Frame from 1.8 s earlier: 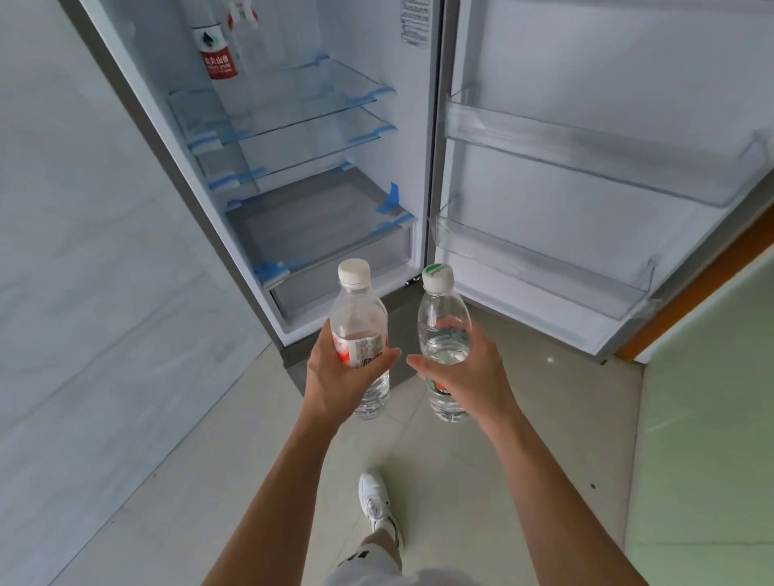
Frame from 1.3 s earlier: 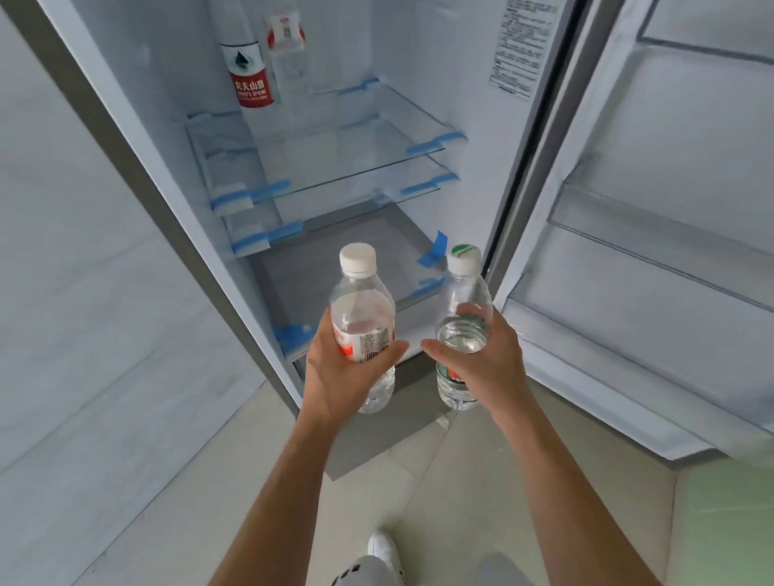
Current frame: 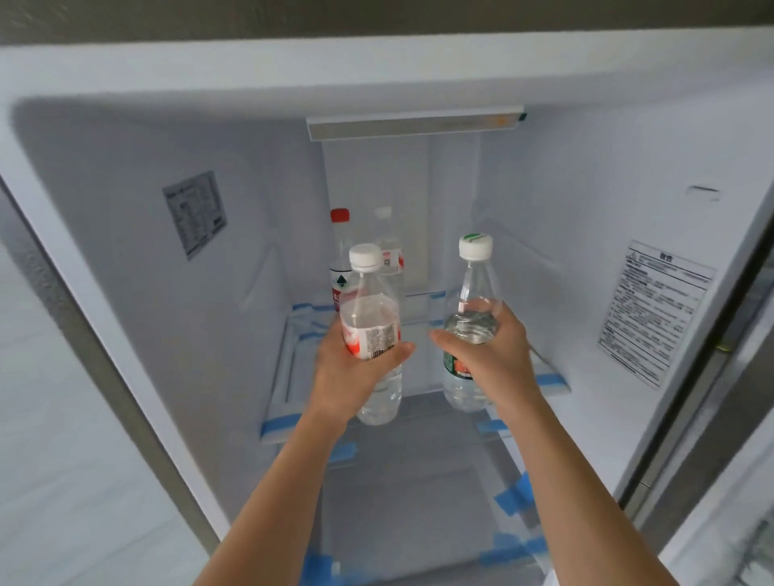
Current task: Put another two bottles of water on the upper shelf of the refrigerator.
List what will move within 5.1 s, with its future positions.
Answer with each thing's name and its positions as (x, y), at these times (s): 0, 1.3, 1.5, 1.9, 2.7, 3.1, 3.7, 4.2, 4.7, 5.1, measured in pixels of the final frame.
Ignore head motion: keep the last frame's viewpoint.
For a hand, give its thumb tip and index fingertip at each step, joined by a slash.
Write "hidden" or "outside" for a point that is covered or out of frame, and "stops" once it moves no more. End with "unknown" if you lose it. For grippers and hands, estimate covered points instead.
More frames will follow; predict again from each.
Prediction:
water bottle with white cap and red-white label: (373, 336) (413, 299) (426, 282) (435, 265) (436, 266) (436, 266) (436, 266) hidden hidden hidden
water bottle with green label: (470, 326) (471, 307) (477, 294) (472, 281) (474, 276) (474, 276) (474, 276) hidden hidden hidden
left hand: (408, 349)/(380, 326) (432, 358)/(412, 324) (443, 336)/(425, 304) (447, 313)/(429, 288) (427, 438)/(418, 393) outside/(440, 529) outside unknown
right hand: (430, 335)/(460, 310) (439, 356)/(473, 352) (446, 340)/(479, 334) (448, 323)/(479, 318) (447, 422)/(467, 388) (486, 584)/(511, 533) outside unknown

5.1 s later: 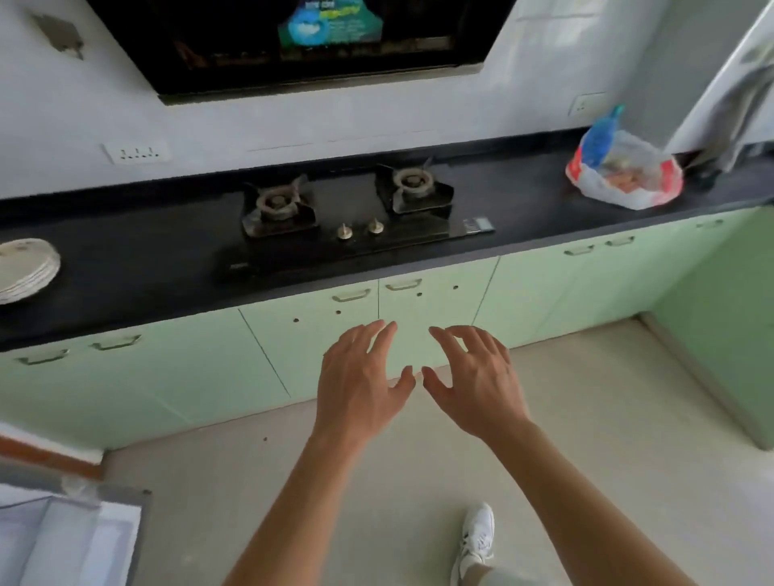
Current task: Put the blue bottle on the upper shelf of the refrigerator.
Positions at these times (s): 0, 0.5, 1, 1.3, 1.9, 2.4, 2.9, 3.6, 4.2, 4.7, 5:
blue drink bottle: (600, 138) (600, 138) (600, 138) (600, 138) (600, 138) (600, 138) (600, 138) (601, 139) (597, 142) (620, 125) (646, 93)
left hand: (409, 365)/(390, 321) (593, 335)/(578, 297) (705, 302)/(688, 272) (718, 283)/(702, 259) (704, 200)/(697, 185) (683, 178)/(676, 165) (668, 154)/(654, 143) (615, 149)/(598, 137) (611, 146)/(593, 137) (645, 119)/(632, 105) (679, 82)/(663, 72)
right hand: (425, 372)/(437, 335) (601, 340)/(618, 311) (727, 306)/(739, 286) (739, 295)/(752, 278) (723, 210)/(739, 197) (698, 192)/(709, 180) (690, 154)/(690, 144) (624, 159)/(618, 151) (608, 163)/(603, 161) (633, 147)/(627, 139) (658, 116)/(651, 110)

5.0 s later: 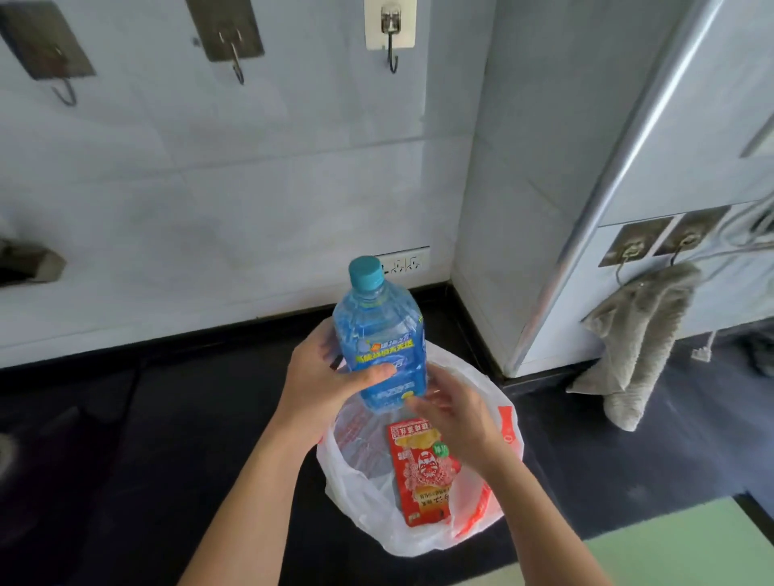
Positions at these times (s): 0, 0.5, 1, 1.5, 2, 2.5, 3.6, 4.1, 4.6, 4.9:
blue drink bottle: (381, 338) (313, 352) (188, 476) outside hidden hidden hidden hidden hidden hidden
left hand: (392, 373)/(376, 324) (321, 397)/(298, 344) (211, 536)/(159, 479) outside unknown
right hand: (408, 396)/(410, 363) (354, 423)/(361, 380) (282, 526)/(264, 475) outside unknown

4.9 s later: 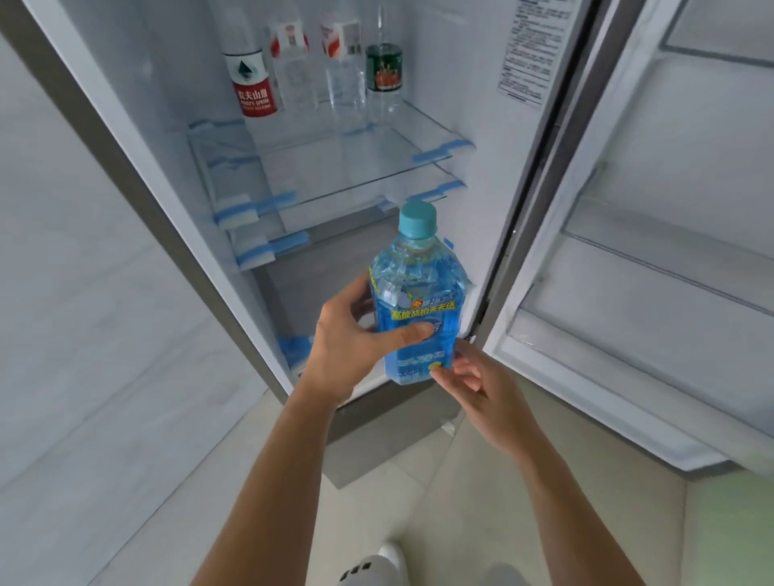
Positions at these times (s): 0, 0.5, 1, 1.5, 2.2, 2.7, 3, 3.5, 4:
blue drink bottle: (418, 300) (390, 206) (352, 75) (306, 99) (290, 92) stops
left hand: (428, 331)/(407, 285) (404, 219)/(381, 187) (371, 67)/(343, 50) (327, 82)/(300, 67) (298, 82)/(275, 66) (304, 119)/(267, 90) (327, 187)/(299, 163) (355, 317)/(333, 282) (201, 462)/(149, 442)
right hand: (435, 369)/(431, 347) (414, 263)/(407, 251) (385, 130)/(374, 129) (335, 143)/(338, 141) (314, 132)/(332, 140) (322, 134)/(332, 122) (345, 173)/(347, 152) (367, 293)/(368, 263) (223, 431)/(216, 398)

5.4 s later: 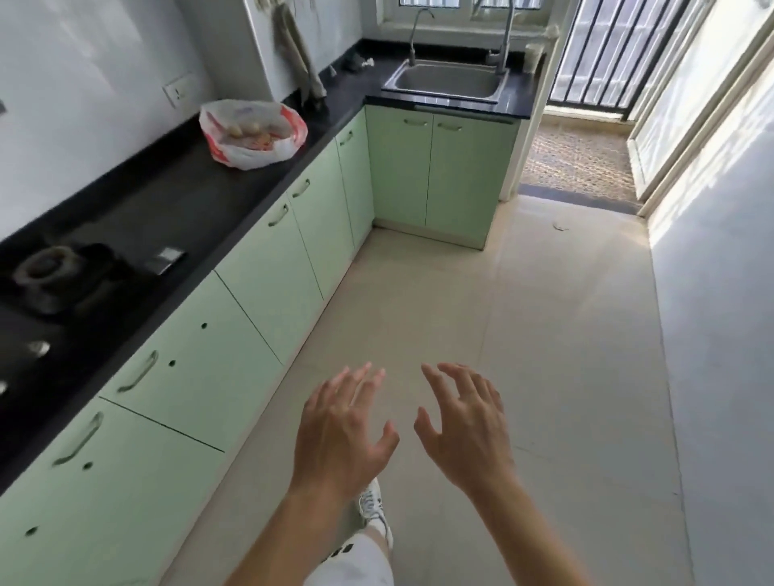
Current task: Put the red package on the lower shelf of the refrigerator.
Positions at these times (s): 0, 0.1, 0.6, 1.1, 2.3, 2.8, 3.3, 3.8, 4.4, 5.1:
red food package: (256, 141) (256, 141) (256, 141) (256, 141) (256, 141) (256, 141) (256, 141) (271, 140) (256, 118) (233, 97)
left hand: (389, 426)/(378, 379) (372, 392)/(361, 353) (312, 266)/(305, 247) (334, 205)/(326, 194) (315, 128)/(301, 118) (281, 121)/(265, 113) (274, 129)/(258, 132) (272, 136)/(254, 144) (250, 115)/(246, 116) (226, 91)/(219, 98)
right hand: (423, 414)/(432, 372) (401, 382)/(409, 344) (342, 270)/(348, 242) (352, 213)/(356, 193) (331, 132)/(326, 118) (297, 117)/(289, 106) (282, 125)/(276, 124) (286, 140)/(284, 140) (272, 123)/(271, 126) (248, 94)/(250, 97)

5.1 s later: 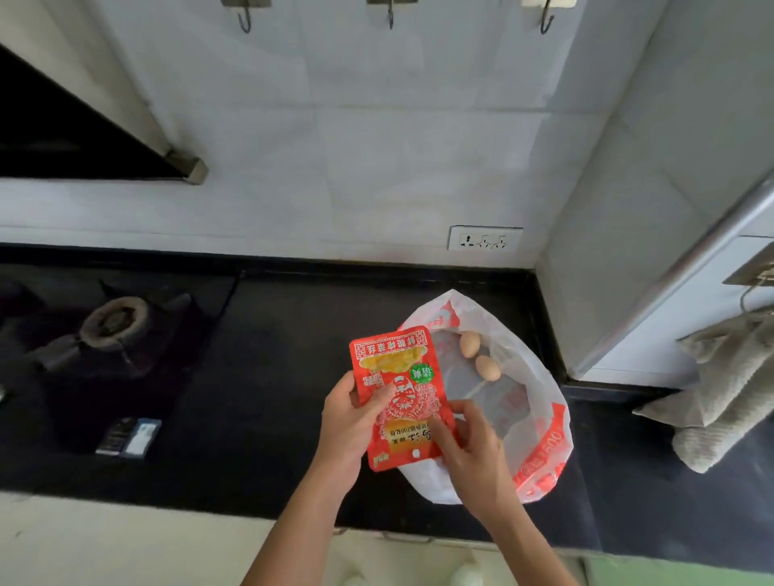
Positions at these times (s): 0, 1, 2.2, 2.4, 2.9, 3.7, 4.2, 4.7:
red food package: (400, 396) outside hidden hidden hidden hidden hidden hidden
left hand: (398, 382)/(386, 371) outside unknown
right hand: (432, 419)/(436, 420) outside unknown

